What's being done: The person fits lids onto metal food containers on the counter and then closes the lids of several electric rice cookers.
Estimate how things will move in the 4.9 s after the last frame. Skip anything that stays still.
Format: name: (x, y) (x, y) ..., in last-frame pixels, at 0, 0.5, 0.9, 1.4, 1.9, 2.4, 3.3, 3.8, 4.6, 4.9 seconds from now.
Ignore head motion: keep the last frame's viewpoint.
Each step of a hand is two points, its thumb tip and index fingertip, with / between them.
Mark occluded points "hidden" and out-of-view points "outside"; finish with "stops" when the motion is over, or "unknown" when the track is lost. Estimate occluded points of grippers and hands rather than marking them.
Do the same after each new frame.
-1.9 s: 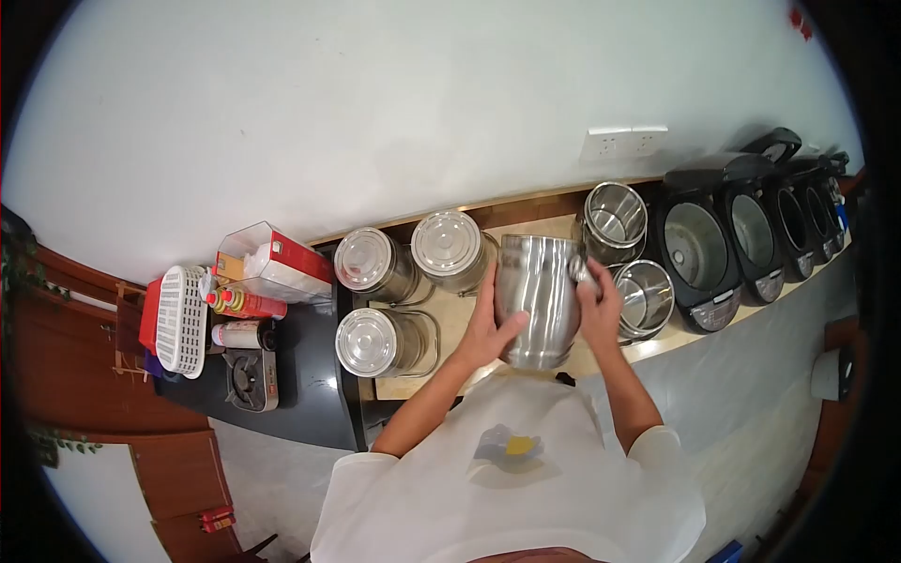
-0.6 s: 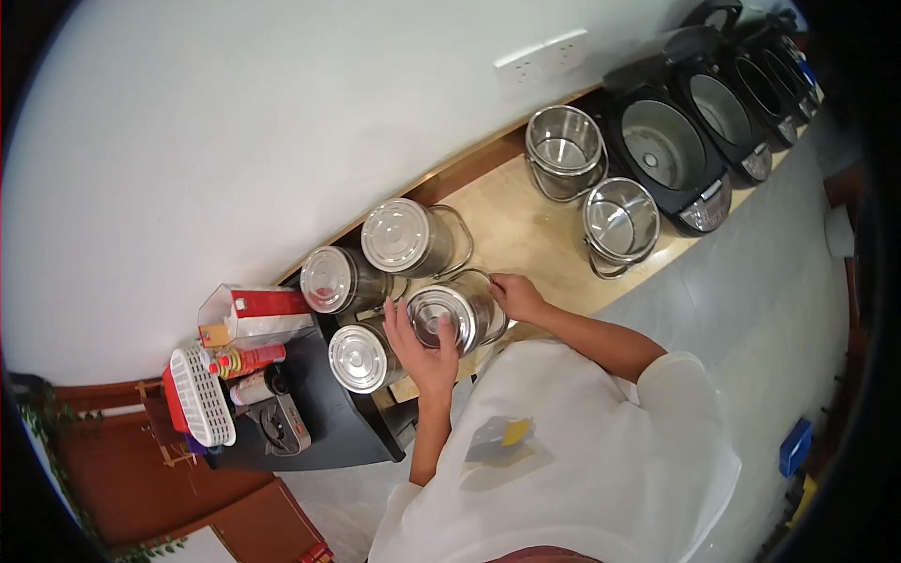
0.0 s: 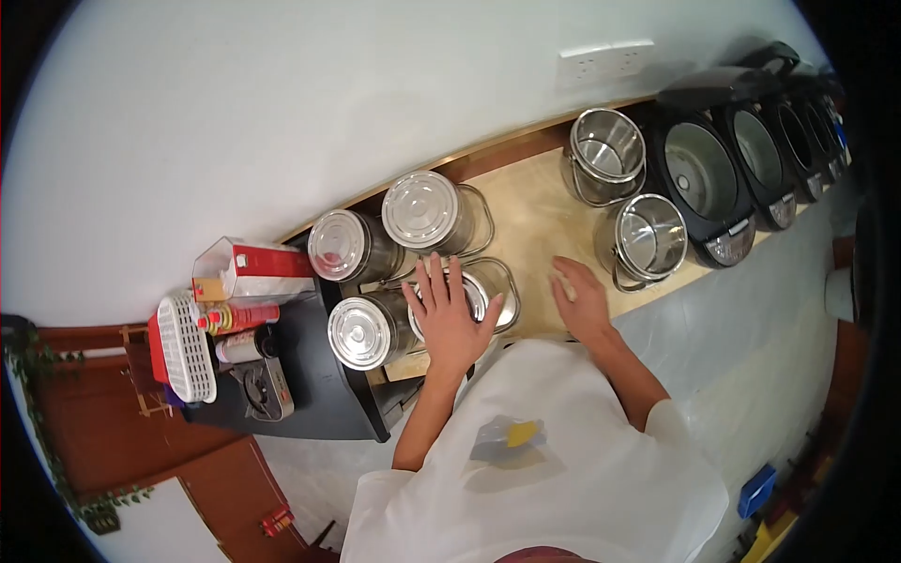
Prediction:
stainless steel pail: (605, 156) (605, 156) (605, 156) (601, 157) (550, 215) (542, 214) (546, 200) (538, 198) (515, 180) (518, 182)
stainless steel pail: (643, 241) (649, 241) (657, 251) stops
left hand: (494, 298)/(450, 260) (497, 299)/(455, 260) (497, 300)/(455, 261) (499, 303)/(456, 263) (491, 295)/(454, 259) (500, 171)/(498, 189) (541, 202)/(510, 167) (516, 168)/(511, 191) (493, 256)/(486, 244) (496, 262)/(487, 250)
right hand: (551, 286)/(553, 265) (614, 270)/(628, 267) (614, 268)/(631, 250) (565, 174)/(583, 169) (530, 268)/(543, 245) (548, 264)/(584, 217) (595, 181)/(582, 198) (558, 186)/(575, 187) (539, 162)/(545, 164) (566, 236)/(593, 205)

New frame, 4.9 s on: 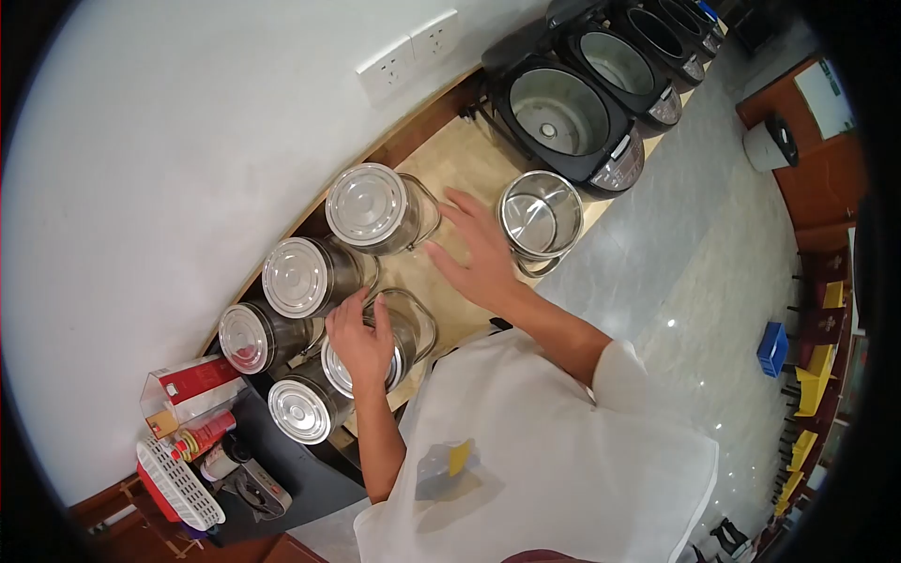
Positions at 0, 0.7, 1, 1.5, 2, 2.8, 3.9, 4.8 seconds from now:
stainless steel pail: (539, 218) (482, 250) (475, 241) (486, 281) (455, 308) (457, 291) (463, 278) (442, 275)
left hand: (378, 299)/(367, 291) (381, 299)/(367, 292) (381, 301)/(366, 292) (378, 303)/(362, 295) (429, 313)/(406, 289) (421, 298)/(400, 280) (453, 336)/(399, 281) (449, 332)/(394, 279)
right hand: (429, 247)/(442, 205) (463, 301)/(484, 289) (470, 287)/(494, 276) (480, 202)/(474, 221) (445, 250)/(428, 270) (468, 242)/(454, 248) (491, 260)/(481, 263) (455, 274)/(451, 250)

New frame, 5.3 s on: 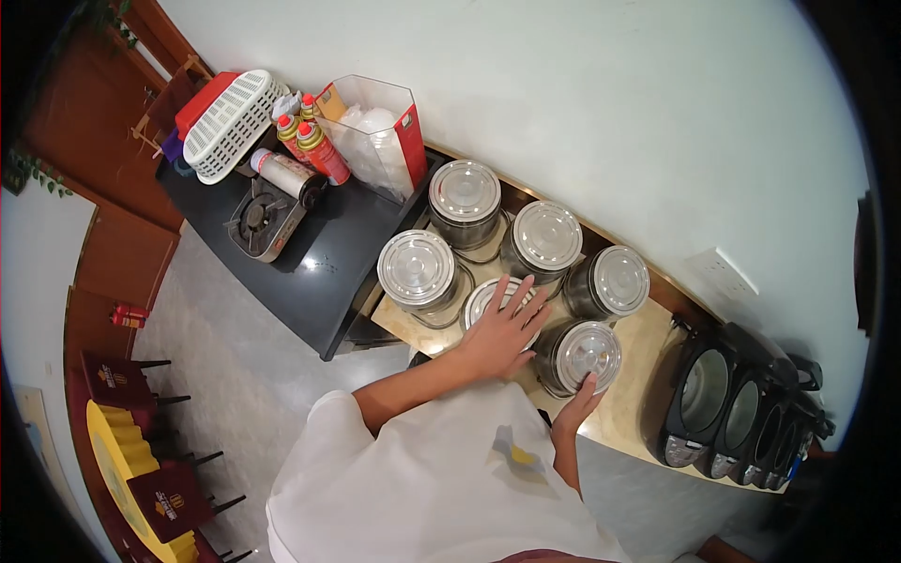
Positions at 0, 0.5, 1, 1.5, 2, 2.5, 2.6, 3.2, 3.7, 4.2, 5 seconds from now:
right hand: (594, 375)/(603, 363) (562, 348)/(609, 323) (558, 344)/(602, 316) (558, 342)/(603, 314) (558, 343)/(603, 314) (562, 335)/(604, 312) (562, 333)/(605, 311) (563, 331)/(603, 311) (575, 330)/(607, 318) (518, 456)/(538, 443) (595, 480)/(597, 477)

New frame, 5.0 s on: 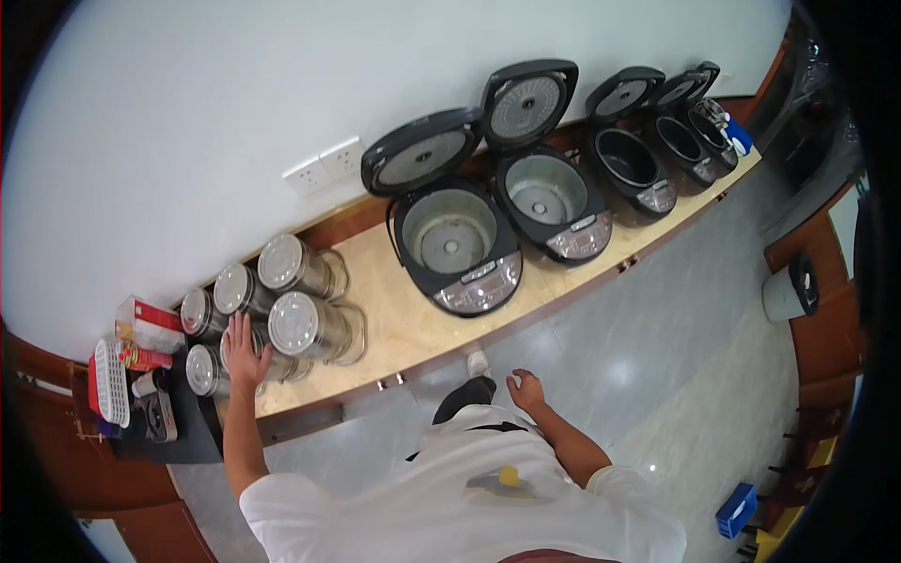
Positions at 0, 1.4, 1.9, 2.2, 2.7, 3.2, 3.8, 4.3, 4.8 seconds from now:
brown rice cooker lid: (422, 152) (424, 162) (447, 223) (449, 230) (452, 230) stops
left hand: (269, 347)/(244, 315) (266, 347)/(242, 314) (262, 333)/(234, 304) (413, 288)/(392, 246) (481, 277)/(461, 243) (479, 276)/(461, 243) (479, 278)/(465, 243) (480, 275)/(465, 243) (521, 231)/(519, 218)
right hand: (506, 377)/(512, 371) (435, 151)/(438, 123) (475, 256)/(480, 220) (480, 267)/(481, 236) (489, 261)/(482, 240) (490, 262)/(483, 239) (492, 262)/(485, 239) (495, 263)/(491, 242) (557, 78)/(571, 57)

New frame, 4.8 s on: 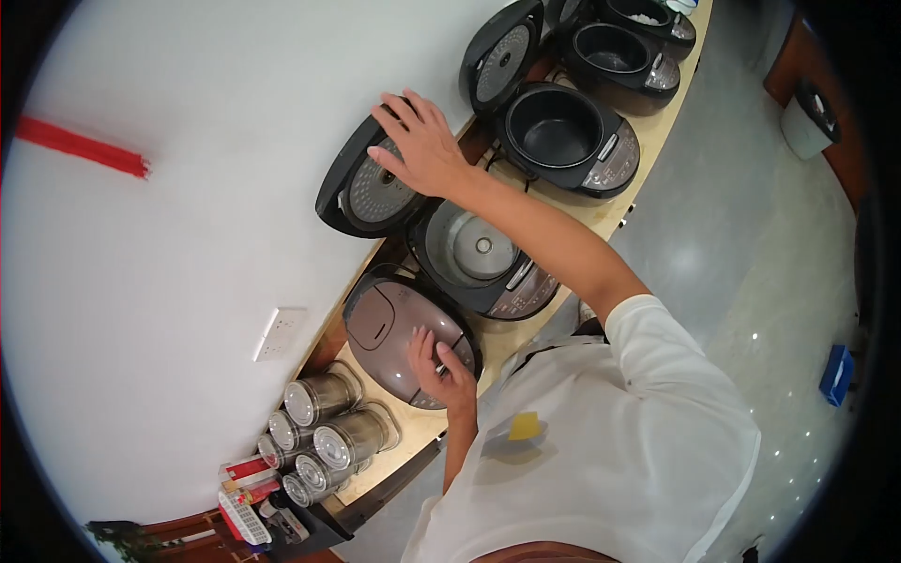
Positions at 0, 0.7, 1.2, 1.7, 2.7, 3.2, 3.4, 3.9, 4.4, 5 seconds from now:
brown rice cooker lid: (377, 172) (472, 233) stops
brown rice cooker lid: (503, 56) (503, 56) (503, 56) (503, 56) (503, 56) (503, 62) (538, 99) (551, 130) stops
left hand: (438, 345)/(430, 332) (505, 280)/(468, 265) (511, 278)/(473, 262) (510, 280)/(475, 265) (509, 281)/(476, 267) (570, 214)/(537, 207) (590, 173)/(550, 170) (581, 157)/(539, 168) stops
right hand: (379, 150)/(376, 108) (515, 248)/(515, 213) (519, 257)/(517, 214) (518, 259)/(518, 216) (541, 244)/(526, 214) (526, 29)/(520, 7) (572, 67)/(572, 62) (595, 122)/(583, 97) stops

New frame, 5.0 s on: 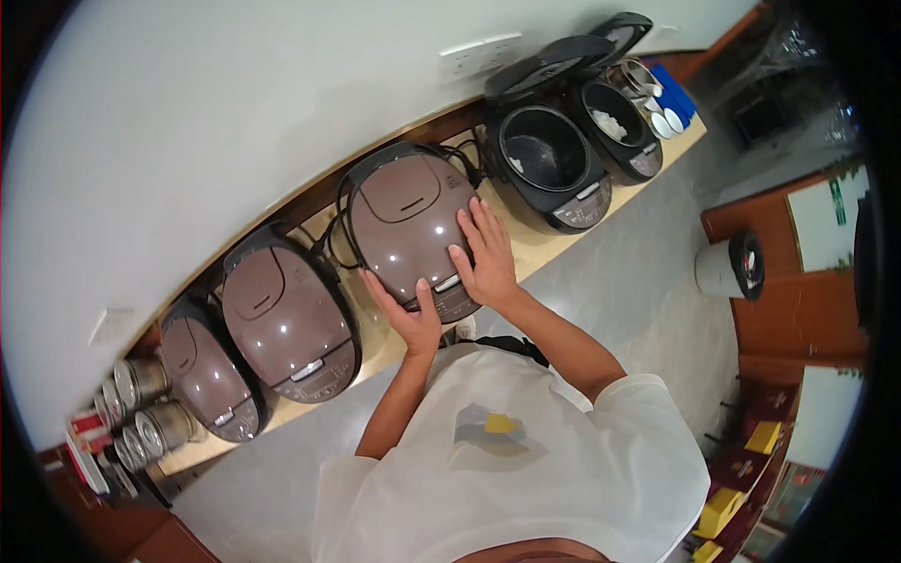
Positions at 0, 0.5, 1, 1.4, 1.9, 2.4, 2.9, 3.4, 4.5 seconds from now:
brown rice cooker lid: (548, 69) (548, 69) (548, 69) (547, 76) (531, 155) (524, 158) (531, 155) stops
left hand: (421, 283)/(369, 272) (420, 282)/(371, 269) (413, 284)/(372, 279) (560, 177)/(521, 156) (550, 182)/(515, 171) stops

